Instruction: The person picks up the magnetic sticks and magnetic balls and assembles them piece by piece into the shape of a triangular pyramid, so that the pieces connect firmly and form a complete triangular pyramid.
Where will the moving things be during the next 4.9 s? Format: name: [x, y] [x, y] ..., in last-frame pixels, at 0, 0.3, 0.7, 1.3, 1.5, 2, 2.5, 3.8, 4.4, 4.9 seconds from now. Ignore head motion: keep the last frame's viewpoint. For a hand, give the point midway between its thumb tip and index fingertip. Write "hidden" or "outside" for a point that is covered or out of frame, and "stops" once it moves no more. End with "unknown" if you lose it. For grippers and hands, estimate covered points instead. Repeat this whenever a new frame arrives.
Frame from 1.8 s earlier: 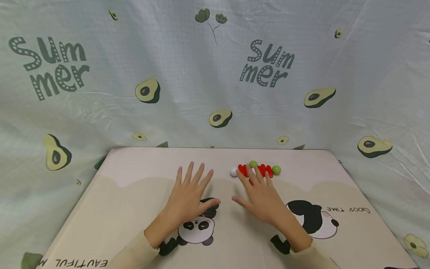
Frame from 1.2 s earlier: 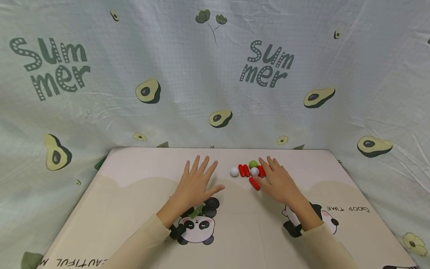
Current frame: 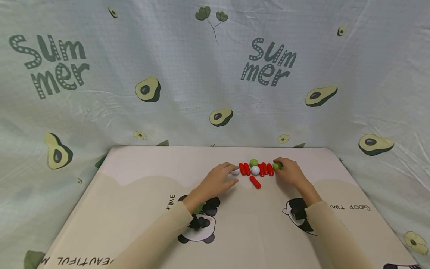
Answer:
green magnetic ball: [277, 167] [277, 167] [280, 169] [280, 173] [279, 174] [270, 177] [254, 184] [236, 199] [235, 201] [233, 205]
red magnetic stick: [255, 182] [255, 182] [255, 182] [256, 183] [254, 183] [245, 185] [230, 186] [218, 200] [219, 201] [219, 205]
left hand: [236, 174] [242, 177] [246, 177] [249, 181] [248, 180] [237, 185] [223, 189] [213, 202] [215, 201] [214, 207]
right hand: [272, 165] [273, 166] [276, 167] [275, 172] [274, 173] [265, 178] [249, 185] [231, 199] [230, 202] [228, 206]

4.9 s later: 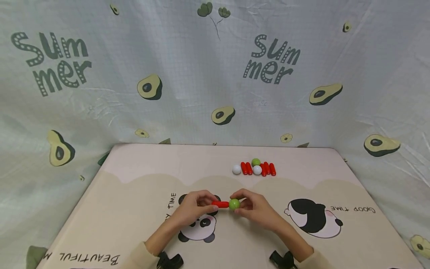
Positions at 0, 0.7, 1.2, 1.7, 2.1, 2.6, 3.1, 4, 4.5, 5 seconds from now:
green magnetic ball: [234, 204] [235, 207] [235, 206] [235, 207] [237, 209] stops
white magnetic ball: [236, 170] [236, 170] [236, 170] [236, 170] [236, 170] [236, 170] [236, 170] [236, 166] [219, 173] [210, 198]
left hand: [216, 205] [214, 208] [213, 206] [210, 204] [206, 197] [210, 179] [227, 167] [234, 166] [218, 174] [209, 198]

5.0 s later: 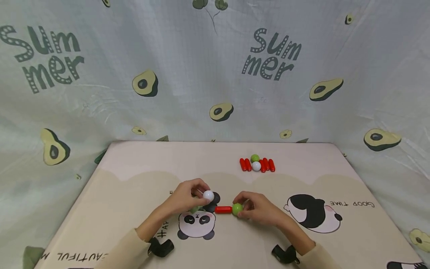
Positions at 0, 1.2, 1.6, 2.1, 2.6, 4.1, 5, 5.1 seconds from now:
white magnetic ball: [208, 197] [211, 209] stops
left hand: [207, 196] [210, 209] stops
right hand: [233, 209] [233, 209] [232, 208] [232, 208] [236, 202] [275, 164] [270, 161] [270, 162]

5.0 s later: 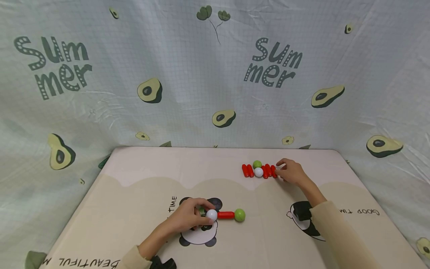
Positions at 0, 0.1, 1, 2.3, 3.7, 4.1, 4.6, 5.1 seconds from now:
red magnetic stick: [274, 172] [274, 172] [276, 171] [247, 185] [233, 201] [233, 202] stops
right hand: [273, 169] [272, 169] [275, 171] [244, 186] [232, 201] stops

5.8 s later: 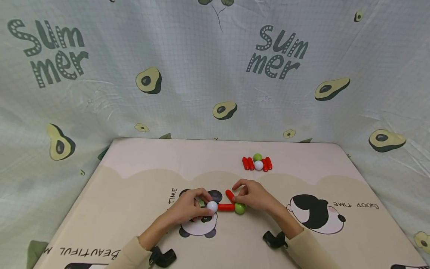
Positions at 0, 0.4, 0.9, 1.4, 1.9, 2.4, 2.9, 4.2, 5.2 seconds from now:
green magnetic ball: [258, 158] [258, 158] [258, 158] [258, 158] [257, 158] [258, 150] [244, 154] [221, 186] [223, 186]
right hand: [230, 195] [233, 192] [249, 172] [259, 152] [252, 155] [253, 149] [238, 154] [216, 186] [219, 184]

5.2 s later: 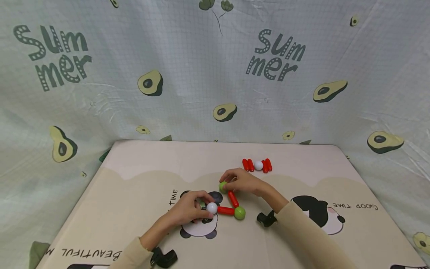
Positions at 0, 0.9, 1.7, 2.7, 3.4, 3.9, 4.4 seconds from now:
left hand: [212, 210] [211, 209] [211, 209] [211, 210] [206, 189] [226, 162] [240, 161]
right hand: [220, 185] [221, 188] [222, 188] [255, 168] [245, 198] [236, 211] [235, 211]

